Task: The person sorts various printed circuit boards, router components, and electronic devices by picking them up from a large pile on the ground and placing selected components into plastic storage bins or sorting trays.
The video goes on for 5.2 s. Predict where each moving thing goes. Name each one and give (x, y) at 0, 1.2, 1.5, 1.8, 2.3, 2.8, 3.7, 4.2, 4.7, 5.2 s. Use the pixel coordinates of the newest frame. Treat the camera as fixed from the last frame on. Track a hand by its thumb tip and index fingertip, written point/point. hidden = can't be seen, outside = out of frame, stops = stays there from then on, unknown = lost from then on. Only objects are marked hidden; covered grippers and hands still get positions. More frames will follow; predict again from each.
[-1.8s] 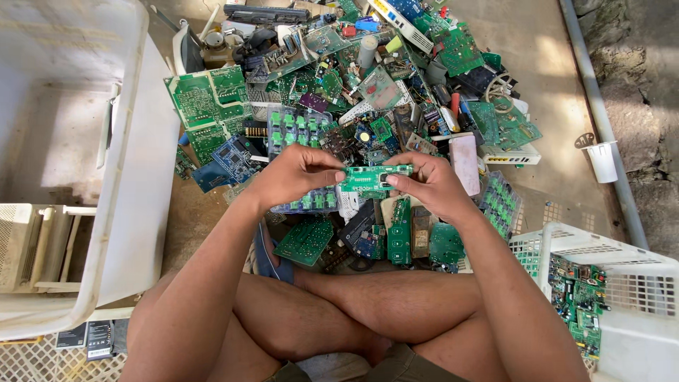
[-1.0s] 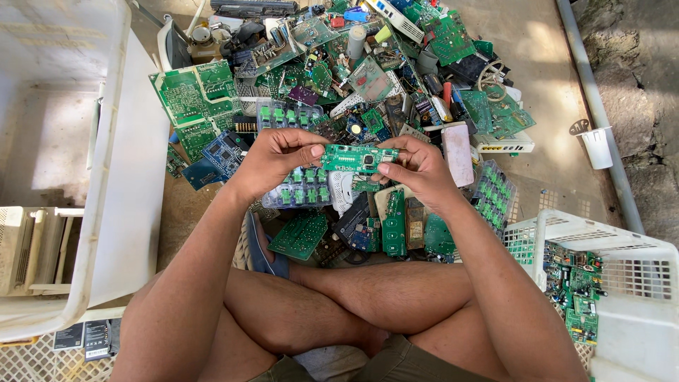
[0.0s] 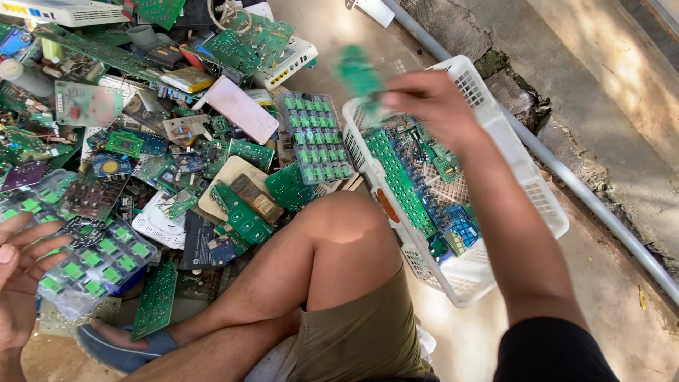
small green circuit board with metal ports: hidden hidden (212, 195) (210, 201) (117, 225) (74, 215) (41, 228) (22, 244) (78, 236) (88, 235)
small green circuit board with white connector: hidden hidden (172, 207) (172, 207) (173, 208) (175, 208) (88, 194) (120, 184) (80, 221) (93, 239)
left hand: (18, 249)/(31, 215) (98, 255)/(94, 239) (96, 256)/(99, 255) (99, 255)/(103, 247) (96, 242)/(99, 231) (58, 231)/(55, 216) (34, 244)/(15, 221) (10, 252)/(1, 252) (84, 243)/(77, 226) (93, 245)/(78, 225)
right hand: (383, 106)/(373, 99) (317, 122)/(315, 120) (218, 204)/(242, 201) (212, 198)/(222, 197) (147, 228)/(141, 226) (192, 211)/(179, 194) (114, 194)/(95, 180) (136, 170)/(131, 174) (120, 213)/(87, 218) (114, 234)/(80, 218)

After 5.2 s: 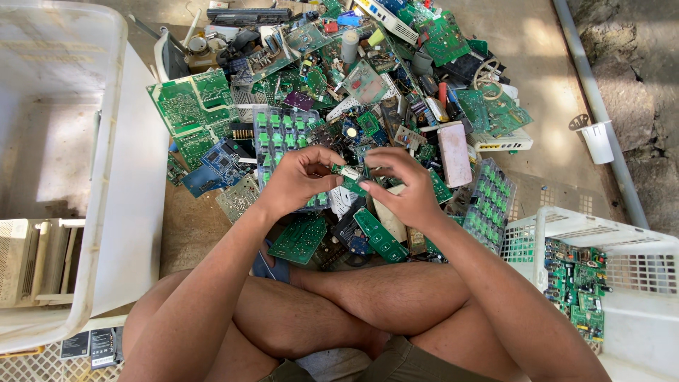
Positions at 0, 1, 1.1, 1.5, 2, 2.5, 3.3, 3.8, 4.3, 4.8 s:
small green circuit board with metal ports: (342, 173) (351, 179) (347, 177) (352, 181) (562, 164) (588, 300) hidden hidden hidden hidden
small green circuit board with white connector: (360, 181) (370, 167) (369, 164) (360, 178) (575, 162) (594, 299) hidden hidden hidden hidden
clear plastic tray of green connectors: (290, 157) (290, 157) (290, 157) (290, 157) (290, 157) (290, 157) (290, 157) (287, 164) (276, 144) (368, 153)
left hand: (340, 181)/(341, 162) (347, 177)/(348, 153) (345, 173)/(346, 157) (350, 180)/(348, 162) (311, 193)/(314, 171) (308, 192)/(313, 173) (309, 188)/(310, 172) (254, 148)/(254, 139) (205, 116)/(203, 114) (293, 167)/(302, 143)
right hand: (366, 186)/(362, 163) (372, 172)/(374, 168) (374, 171)/(375, 166) (362, 184)/(363, 173) (563, 179)/(571, 156) (584, 290)/(598, 292) (598, 254)/(598, 256) (321, 227)/(315, 195) (299, 178)/(293, 161) (427, 148)/(422, 143)

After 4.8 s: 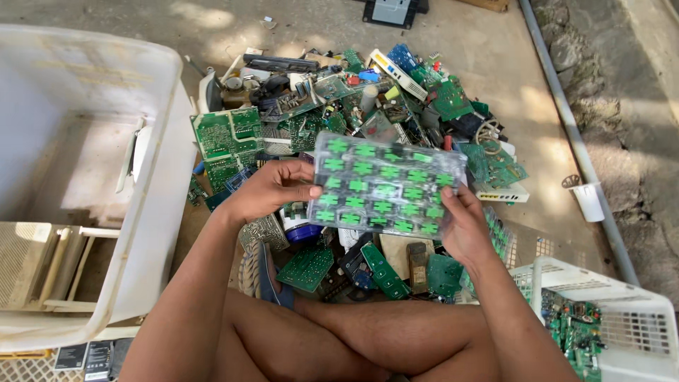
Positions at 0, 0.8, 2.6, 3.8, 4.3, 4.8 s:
clear plastic tray of green connectors: (386, 186) (368, 169) (82, 156) (93, 154) stops
long green notched circuit board: (384, 271) (384, 271) (384, 271) (379, 202) (362, 192) (353, 215)
left hand: (322, 192)/(330, 172) (302, 165)/(301, 150) (57, 187)/(55, 191) (346, 233)/(348, 224) (319, 206)/(330, 198) (309, 198)/(319, 186)
right hand: (438, 186)/(434, 181) (431, 194)/(418, 198) (396, 232)/(399, 207) (423, 203)/(427, 197) (413, 204)/(411, 204) (409, 215)/(412, 206)

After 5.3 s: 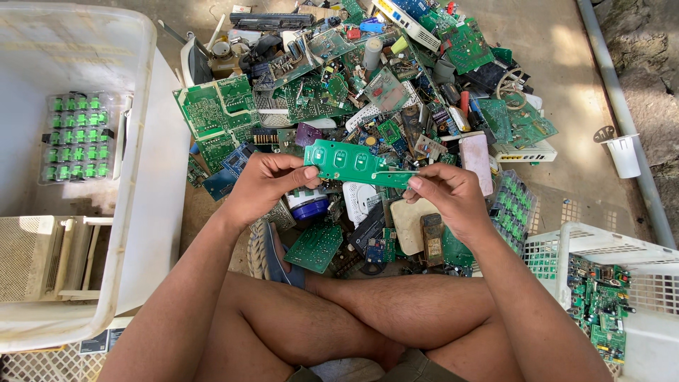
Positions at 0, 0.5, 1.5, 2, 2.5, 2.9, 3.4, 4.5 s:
long green notched circuit board: (359, 164) (348, 185) outside (602, 362) (584, 350) stops
round black circuit board: hidden hidden hidden hidden hidden hidden (335, 162) (370, 208)
right hand: (414, 182)/(411, 179) (387, 215)/(375, 197) outside (600, 380)/(605, 374) (579, 364)/(586, 363) (543, 232)/(541, 229) (333, 161)/(336, 151) (380, 207)/(377, 210)

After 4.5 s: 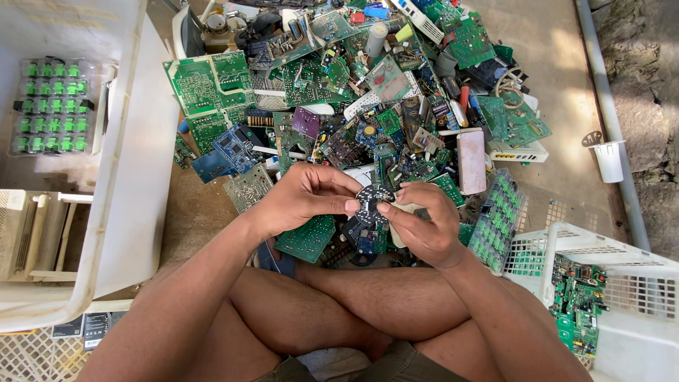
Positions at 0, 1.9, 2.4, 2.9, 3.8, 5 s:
round black circuit board: (373, 204) (622, 369) (609, 349) (590, 338) stops
right hand: (383, 203)/(381, 207) (621, 380)/(625, 381) (607, 353)/(611, 359) (636, 324)/(634, 328) (363, 151)/(351, 127) (377, 208)/(373, 186)

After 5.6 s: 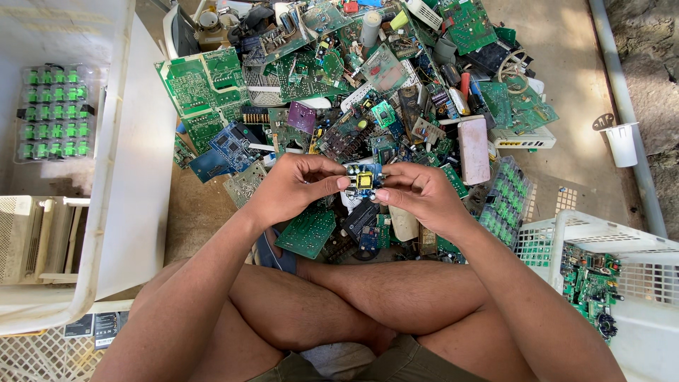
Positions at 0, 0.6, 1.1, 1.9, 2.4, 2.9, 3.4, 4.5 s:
small blue circuit board with yellow transformer: (364, 180) (364, 181) (364, 180) (368, 169) (362, 187) (672, 240) (606, 358) hidden
left hand: (349, 180)/(353, 175) (347, 184)/(354, 176) (348, 189)/(353, 175) (347, 180)/(353, 169) (352, 199)/(353, 190) (304, 175)/(307, 162) (287, 177)/(287, 161) (310, 203)/(312, 198)
right hand: (380, 195)/(376, 173) (377, 195)/(373, 173) (380, 195)/(375, 173) (382, 188)/(386, 164) (376, 190)/(374, 168) outside (611, 351)/(613, 354) (444, 201)/(448, 205)

